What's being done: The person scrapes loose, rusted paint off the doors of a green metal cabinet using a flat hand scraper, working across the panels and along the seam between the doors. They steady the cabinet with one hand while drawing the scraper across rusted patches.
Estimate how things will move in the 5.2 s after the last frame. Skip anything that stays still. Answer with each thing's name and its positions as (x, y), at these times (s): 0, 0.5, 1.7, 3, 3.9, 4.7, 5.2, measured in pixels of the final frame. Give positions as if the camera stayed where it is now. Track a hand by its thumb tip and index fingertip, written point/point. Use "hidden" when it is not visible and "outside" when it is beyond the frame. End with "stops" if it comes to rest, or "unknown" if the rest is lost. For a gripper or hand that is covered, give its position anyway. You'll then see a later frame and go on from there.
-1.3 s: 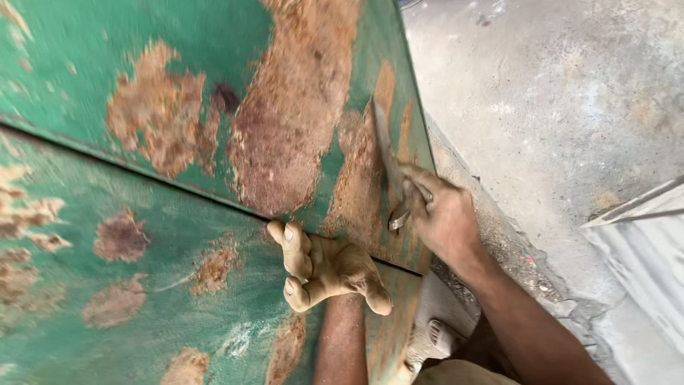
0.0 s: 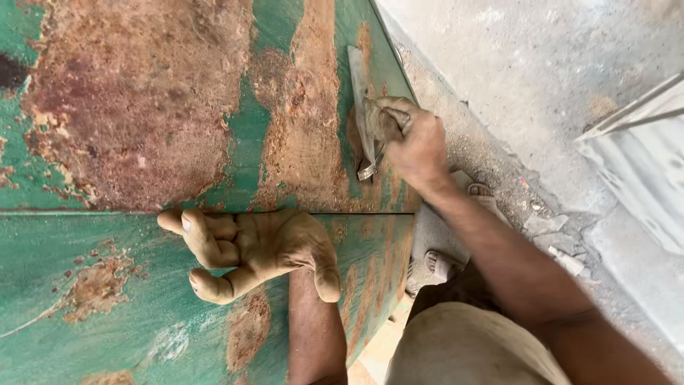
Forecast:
flat metal hand scraper: (368, 115) (370, 116) (435, 82) (377, 142) (383, 179) outside (285, 72)
left hand: (329, 291)/(193, 281) (333, 272)/(194, 273) (372, 172)/(366, 148) (360, 167)/(358, 160) (374, 161)/(362, 155) (184, 143)/(121, 168) (223, 162)/(148, 200)
right hand: (390, 103)/(383, 92) (380, 112)/(374, 95) (458, 97)/(458, 92) (390, 149)/(390, 131) (393, 189)/(394, 175) (255, 0)/outside (354, 101)/(333, 103)

